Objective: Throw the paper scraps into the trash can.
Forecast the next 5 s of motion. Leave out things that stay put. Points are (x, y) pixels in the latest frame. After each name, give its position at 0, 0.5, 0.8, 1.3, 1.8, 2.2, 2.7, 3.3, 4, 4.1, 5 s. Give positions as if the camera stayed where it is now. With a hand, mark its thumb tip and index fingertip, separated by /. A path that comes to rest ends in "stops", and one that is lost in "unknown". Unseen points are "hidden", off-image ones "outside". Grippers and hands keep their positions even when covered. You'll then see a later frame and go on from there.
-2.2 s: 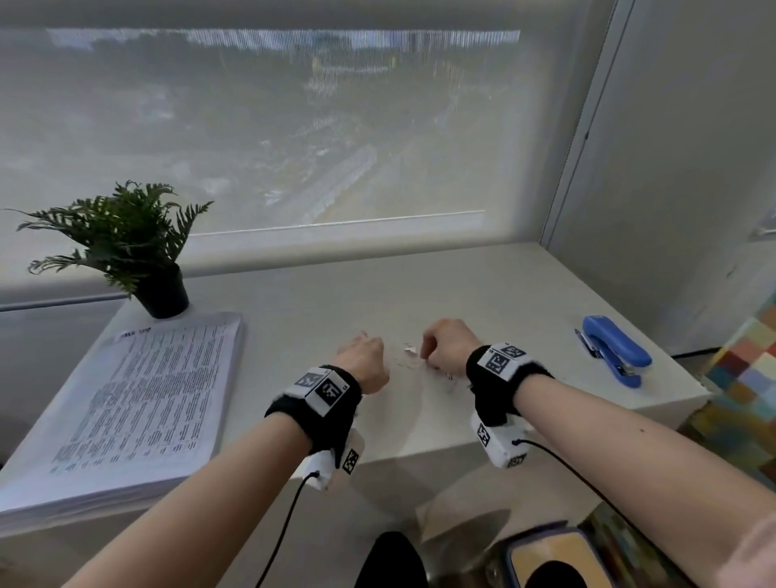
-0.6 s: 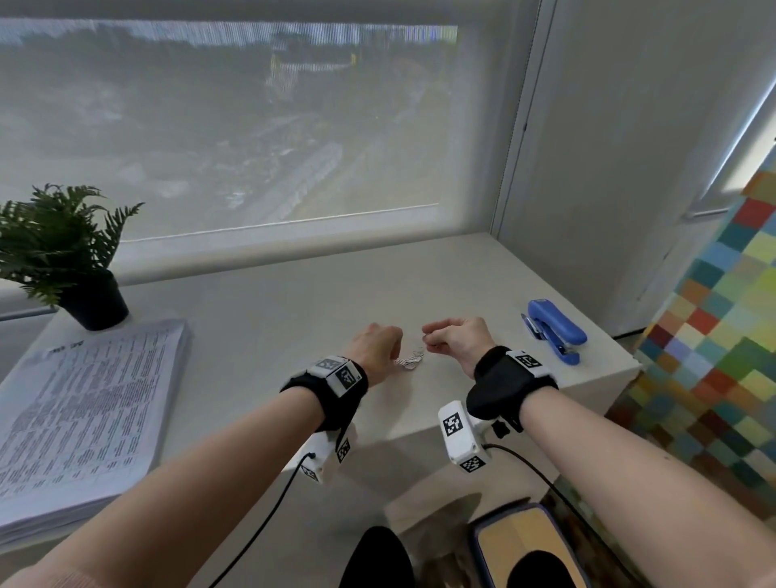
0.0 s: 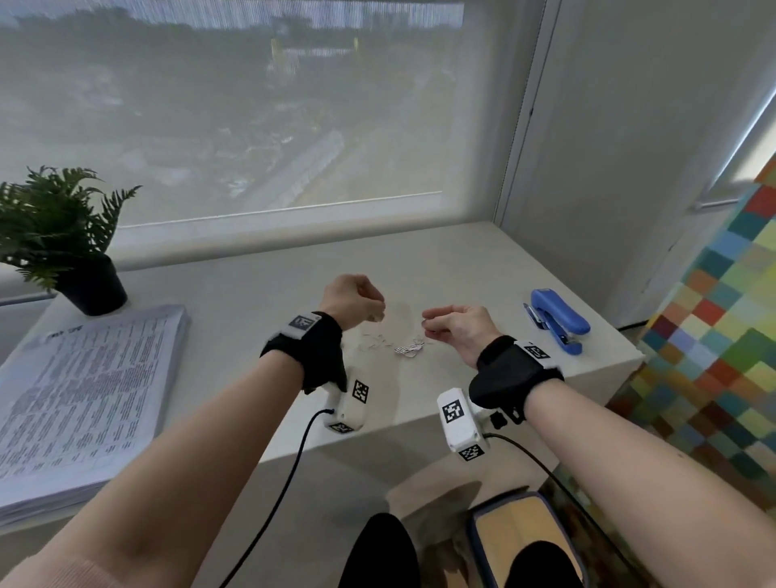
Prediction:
tan trash can swing lid: (519, 533) (519, 533) (519, 533) (519, 533) (543, 529) (545, 527) (521, 528) stops
small pinch of paper scraps: (424, 323) (513, 315) (591, 419) hidden hidden hidden hidden hidden hidden hidden hidden
left hand: (377, 314)/(381, 307) (471, 319)/(471, 311) (576, 449)/(583, 445) (512, 505)/(510, 512) (504, 522)/(503, 530) (502, 524)/(501, 531) (537, 500)/(543, 485) (366, 358)/(372, 359) (364, 357)/(353, 352) (376, 357)/(367, 351) (314, 349)/(324, 341)
right hand: (426, 328)/(425, 318) (513, 317)/(516, 306) (591, 423)/(588, 411) (528, 533)/(525, 530) (510, 519)/(498, 517) (514, 522)/(495, 494) (558, 483)/(552, 495) (433, 353)/(423, 337) (432, 358)/(427, 348) (407, 363)/(405, 349) (394, 348)/(384, 346)

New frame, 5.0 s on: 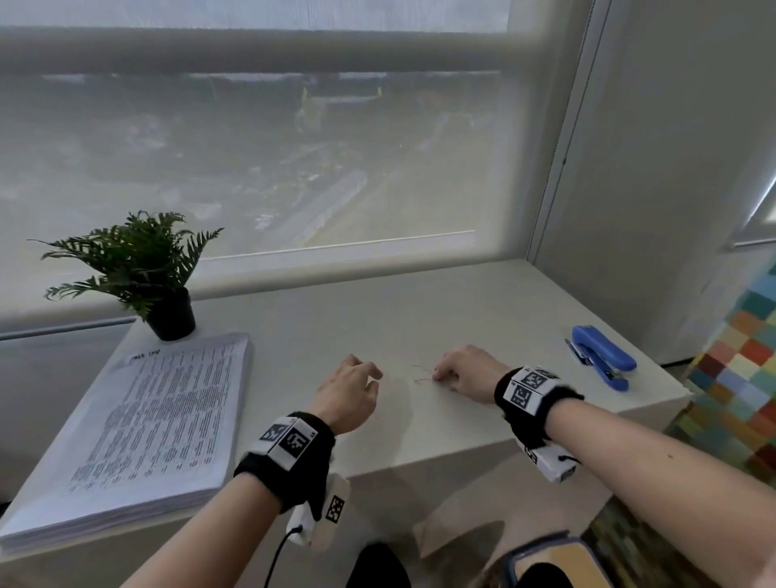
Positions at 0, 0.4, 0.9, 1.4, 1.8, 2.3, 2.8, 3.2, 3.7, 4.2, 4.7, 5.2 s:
crumpled printed paper scrap: hidden hidden (452, 378) (468, 370) (467, 373) (471, 378) (474, 375) (538, 369) (661, 514) outside outside hidden
tan trash can swing lid: (561, 565) (561, 565) (561, 565) (561, 565) (561, 565) (561, 565) (561, 565) (561, 565) (561, 565) (561, 565) (593, 580) (594, 574)
left hand: (375, 376)/(381, 369) (390, 381)/(394, 375) (423, 384)/(409, 369) (437, 381)/(441, 377) (433, 379)/(438, 378) (426, 370)/(436, 370) (433, 343)/(445, 342) (488, 334)/(495, 329) (640, 496)/(653, 496) (564, 571)/(568, 569) (547, 570)/(547, 584) (545, 574)/(542, 576)
right hand: (445, 379)/(433, 377) (447, 372)/(438, 377) (455, 363)/(439, 364) (468, 366)/(466, 359) (466, 369)/(466, 361) (470, 373)/(472, 365) (474, 371)/(479, 363) (543, 360)/(552, 352) (656, 499)/(656, 490) (586, 581)/(585, 579) (560, 587)/(549, 582) outside

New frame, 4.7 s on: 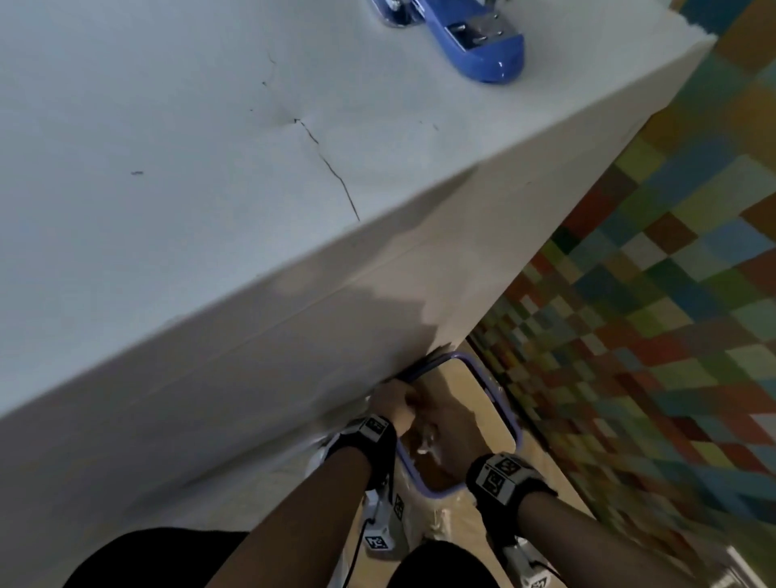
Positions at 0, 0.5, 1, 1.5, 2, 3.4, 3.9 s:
tan trash can swing lid: (467, 415) (469, 407) (422, 450) stops
right hand: (430, 426)/(419, 419) (426, 424)/(423, 429) (450, 421)/(434, 418) unknown

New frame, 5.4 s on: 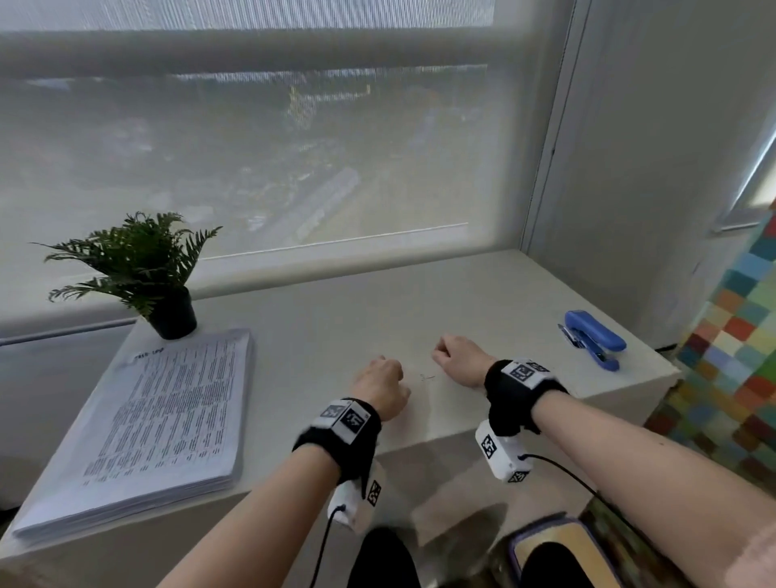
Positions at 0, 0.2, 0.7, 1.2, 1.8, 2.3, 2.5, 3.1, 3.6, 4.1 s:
left hand: (405, 380)/(399, 374) (422, 381)/(420, 379) (436, 382)/(428, 374) (433, 372)/(437, 374) (441, 376)/(443, 371) (432, 368)/(440, 370) (433, 367)/(438, 367) (437, 332)/(444, 330) (612, 456)/(620, 454) (560, 546)/(558, 549)
right hand: (436, 351)/(435, 358) (456, 341)/(454, 346) (487, 341)/(483, 343) (490, 348)/(488, 352) (500, 352)/(498, 355) (496, 354)/(494, 357) (494, 353)/(492, 356) (508, 359)/(512, 365) (641, 454)/(637, 467) (581, 554)/(596, 566)

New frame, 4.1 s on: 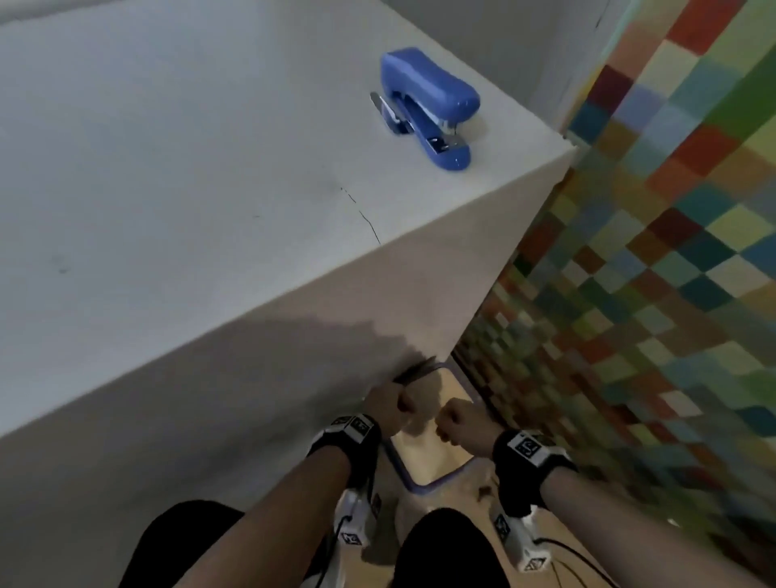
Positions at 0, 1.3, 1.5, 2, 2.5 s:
tan trash can swing lid: (433, 430) (450, 413) (451, 413) (434, 435) (434, 435)
left hand: (414, 413)/(412, 418) (406, 410)/(411, 409) (405, 411)/(410, 408) (415, 411)/(409, 415) (153, 540)/(188, 501)
right hand: (437, 418)/(450, 432) (408, 428)/(407, 418) (413, 422)/(410, 403) (427, 359)/(449, 388) outside/(32, 263)

